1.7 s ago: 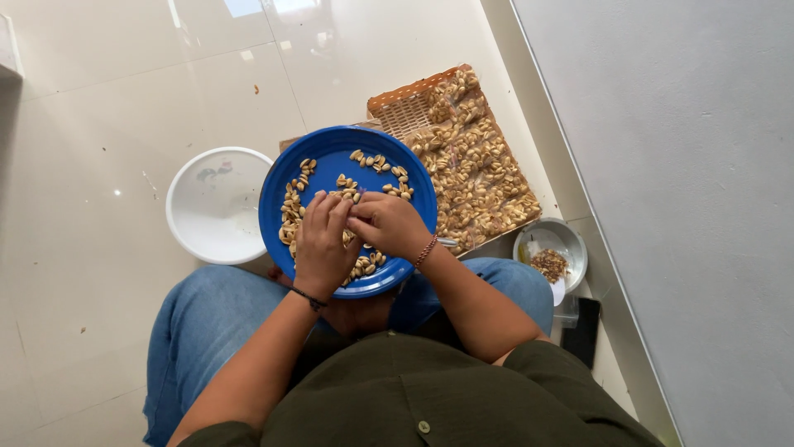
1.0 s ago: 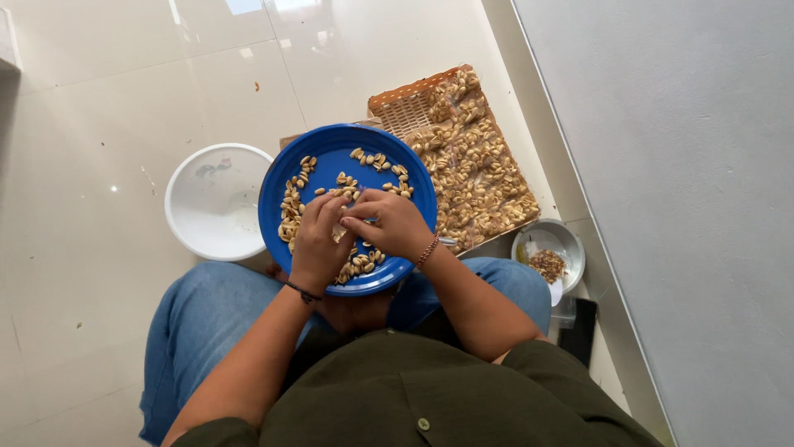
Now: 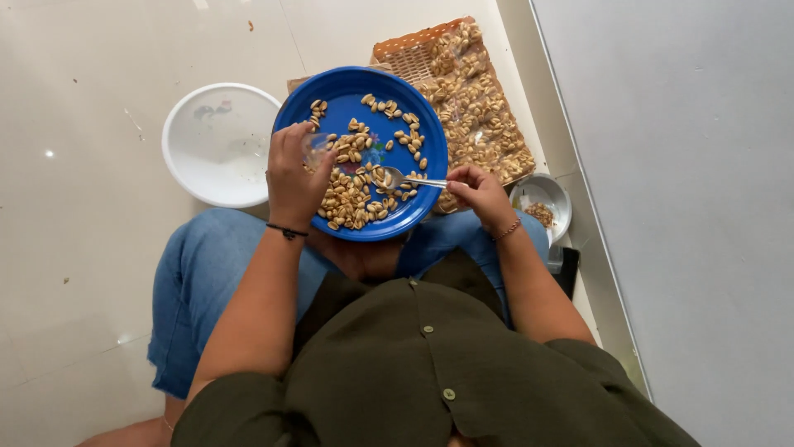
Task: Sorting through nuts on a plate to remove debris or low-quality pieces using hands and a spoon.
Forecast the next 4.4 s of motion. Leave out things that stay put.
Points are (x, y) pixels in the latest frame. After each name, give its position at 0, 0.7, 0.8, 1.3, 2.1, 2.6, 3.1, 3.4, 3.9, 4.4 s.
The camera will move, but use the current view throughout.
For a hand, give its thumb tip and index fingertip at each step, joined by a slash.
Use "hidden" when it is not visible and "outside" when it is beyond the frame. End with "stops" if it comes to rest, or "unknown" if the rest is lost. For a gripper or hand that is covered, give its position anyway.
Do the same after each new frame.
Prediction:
metal spoon: (417, 181) (393, 178) (396, 181) (390, 183) (390, 183) (390, 183) (390, 183) (403, 181) (407, 118) (371, 189)
small clear plastic bag for peanuts: (318, 150) (298, 139) (298, 141) (298, 140) (302, 138) (304, 139) (309, 143) (310, 142) (310, 144) (318, 145)
left hand: (334, 150)/(312, 125) (318, 141)/(291, 112) (318, 141)/(290, 111) (317, 143)/(289, 112) (322, 140)/(296, 110) (326, 143)/(299, 110) (329, 147)/(306, 117) (332, 145)/(308, 114) stops
right hand: (446, 185)/(448, 177) (432, 188)/(421, 177) (435, 192)/(428, 174) (392, 175)/(390, 171) (355, 148)/(352, 151) (396, 261)/(392, 259) (427, 259)/(426, 250) (425, 201)/(430, 183) (441, 141)/(435, 136) (400, 199)/(387, 191)

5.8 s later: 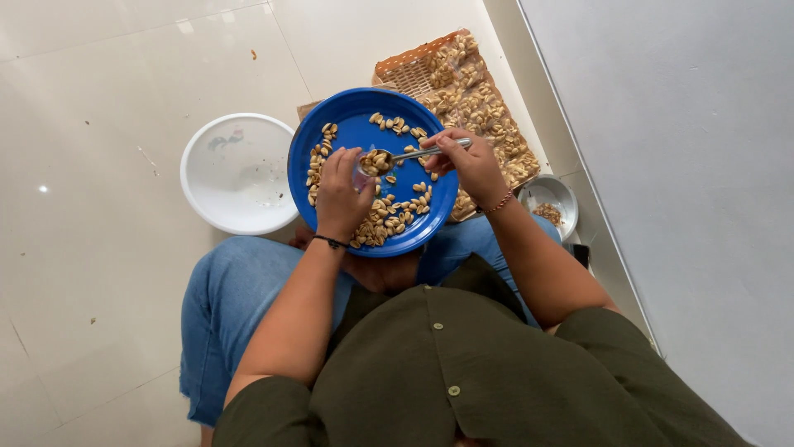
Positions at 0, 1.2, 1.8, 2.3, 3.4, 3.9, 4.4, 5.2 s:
metal spoon: (416, 153) (444, 198) (413, 194) (431, 154) (446, 183) (436, 189) (417, 197) (403, 201)
small clear plastic bag for peanuts: (362, 173) (338, 161) (344, 164) (364, 172) (353, 166) (359, 169) (360, 168) (350, 170)
left hand: (373, 179)/(359, 150) (355, 161)/(331, 134) (363, 163)/(339, 135) (377, 177)/(363, 146) (368, 165)/(365, 148) (374, 173)/(367, 153) (376, 172)/(369, 156) (371, 173)/(362, 159)
right hand: (440, 137)/(428, 141) (461, 184)/(451, 189) (442, 181)/(425, 183) (463, 142)/(447, 144) (477, 172)/(465, 174) (465, 177)/(462, 176) (445, 197)/(447, 213) (431, 192)/(420, 192)

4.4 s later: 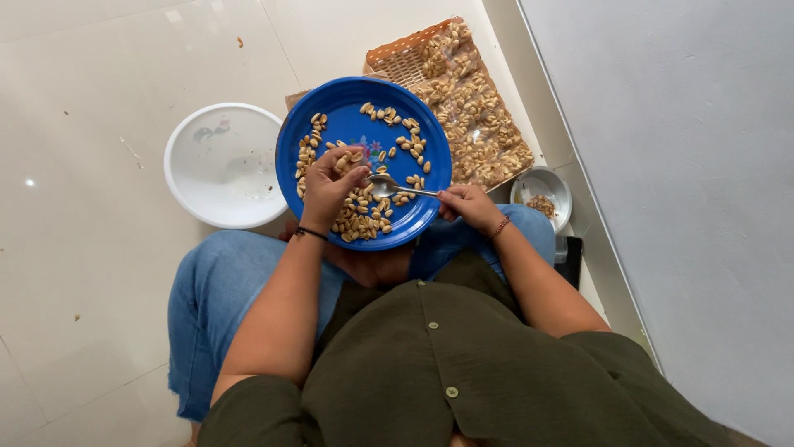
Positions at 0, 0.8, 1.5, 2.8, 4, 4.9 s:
metal spoon: (409, 190) (395, 194) (407, 164) (422, 192) hidden hidden
small clear plastic bag for peanuts: (350, 161) (339, 163) (352, 167) (355, 164) (376, 180) (371, 185)
left hand: (367, 166)/(359, 149) (361, 166)/(351, 152) (360, 168)/(355, 156) (369, 171)/(364, 146) (368, 174)/(376, 171) (369, 176)/(366, 173)
right hand: (438, 190)/(440, 206) (423, 185)/(413, 185) (438, 159)/(428, 157) (442, 187)/(437, 182) (381, 183)/(381, 163) (380, 184)/(379, 174)

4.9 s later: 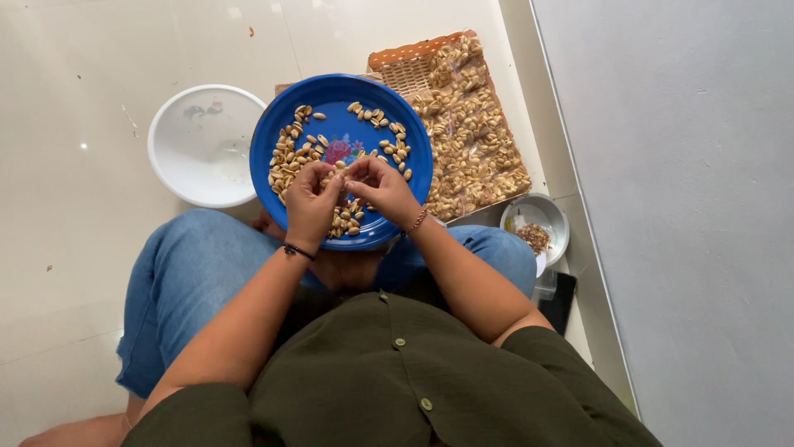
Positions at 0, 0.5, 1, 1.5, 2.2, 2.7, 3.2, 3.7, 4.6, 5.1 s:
small clear plastic bag for peanuts: (339, 184) (341, 184) (338, 187) (344, 172) (335, 169) (336, 173) (352, 183) (370, 152) (437, 45) (440, 47)
left hand: (336, 175)/(333, 171) (339, 181)/(341, 174) (332, 169)/(341, 170) (343, 181)/(332, 149) (348, 180)/(340, 159) (343, 179)/(339, 172) (359, 191)/(357, 183) (343, 174)/(336, 143) (300, 119)/(297, 99) (295, 118)/(294, 100)
right hand: (348, 184)/(350, 174) (346, 180)/(349, 177) (343, 181)/(346, 176) (345, 191)/(348, 167) (342, 187)/(343, 178) (346, 185)/(350, 172) (349, 184)/(345, 172) (368, 154)/(372, 142) (430, 40)/(443, 39) (444, 37)/(458, 28)

